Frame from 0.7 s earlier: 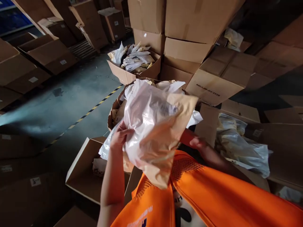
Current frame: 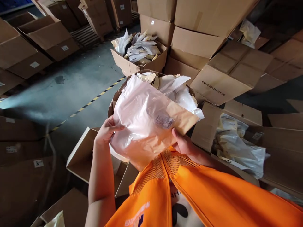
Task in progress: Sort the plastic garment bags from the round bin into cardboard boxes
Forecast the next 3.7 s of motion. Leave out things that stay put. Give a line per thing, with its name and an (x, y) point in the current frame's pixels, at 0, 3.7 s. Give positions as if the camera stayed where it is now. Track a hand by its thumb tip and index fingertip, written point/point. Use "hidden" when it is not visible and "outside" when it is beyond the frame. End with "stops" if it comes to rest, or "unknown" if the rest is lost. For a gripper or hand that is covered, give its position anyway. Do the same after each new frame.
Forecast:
white and cream garment bag: (149, 121) outside
left hand: (125, 127)/(125, 117) (189, 83)/(181, 86)
right hand: (172, 128)/(163, 129) (222, 82)/(207, 69)

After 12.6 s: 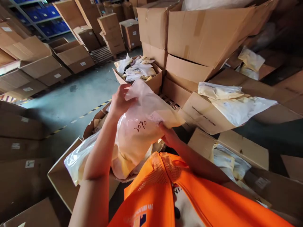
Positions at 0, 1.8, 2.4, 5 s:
garment bag marked 2090: (142, 126) (41, 188) hidden hidden
clear and cream garment bag: hidden (117, 110) (124, 108) outside
left hand: (136, 99)/(129, 86) (64, 188)/(74, 188) (118, 112)/(120, 109) (94, 208)/(98, 203)
right hand: (157, 122)/(155, 120) (140, 135)/(140, 131) (148, 142)/(149, 139) (139, 128)/(141, 122)

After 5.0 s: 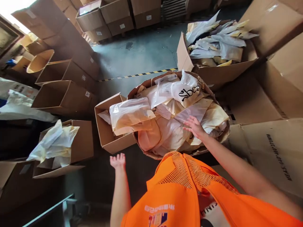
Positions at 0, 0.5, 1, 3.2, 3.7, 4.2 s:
garment bag with black lettering: (187, 90) (187, 87) (197, 115) hidden outside outside
frosted plastic garment bag: hidden hidden hidden (238, 111) (238, 111) (227, 105)
left hand: (118, 153)/(121, 151) (135, 157)/(134, 155) (167, 123)/(175, 124) (200, 126)/(191, 116) (209, 116)/(201, 110) (204, 113)/(207, 110)
right hand: (185, 120)/(189, 115) (182, 98)/(183, 96) (209, 126)/(202, 123) unknown

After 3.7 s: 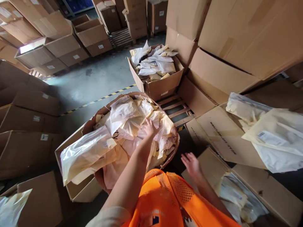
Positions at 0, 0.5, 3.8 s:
frosted plastic garment bag: (151, 126) (144, 128) (105, 179)
left hand: (160, 126)/(153, 122) (152, 127)/(154, 123) (127, 157)/(132, 151)
right hand: (188, 154)/(190, 152) (180, 162)/(182, 157) unknown

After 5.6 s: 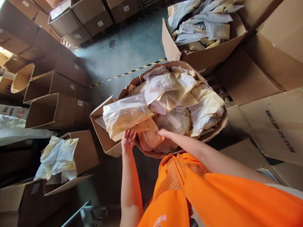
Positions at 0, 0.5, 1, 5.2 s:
garment bag with barcode label: (151, 134) (179, 127) (193, 128) outside
left hand: (125, 132)/(127, 130) (148, 135)/(155, 134) (149, 138)/(144, 133) (217, 106)/(216, 111)
right hand: (156, 134)/(157, 131) (189, 138)/(186, 137) (251, 131)/(214, 121) (295, 125)/(285, 124)

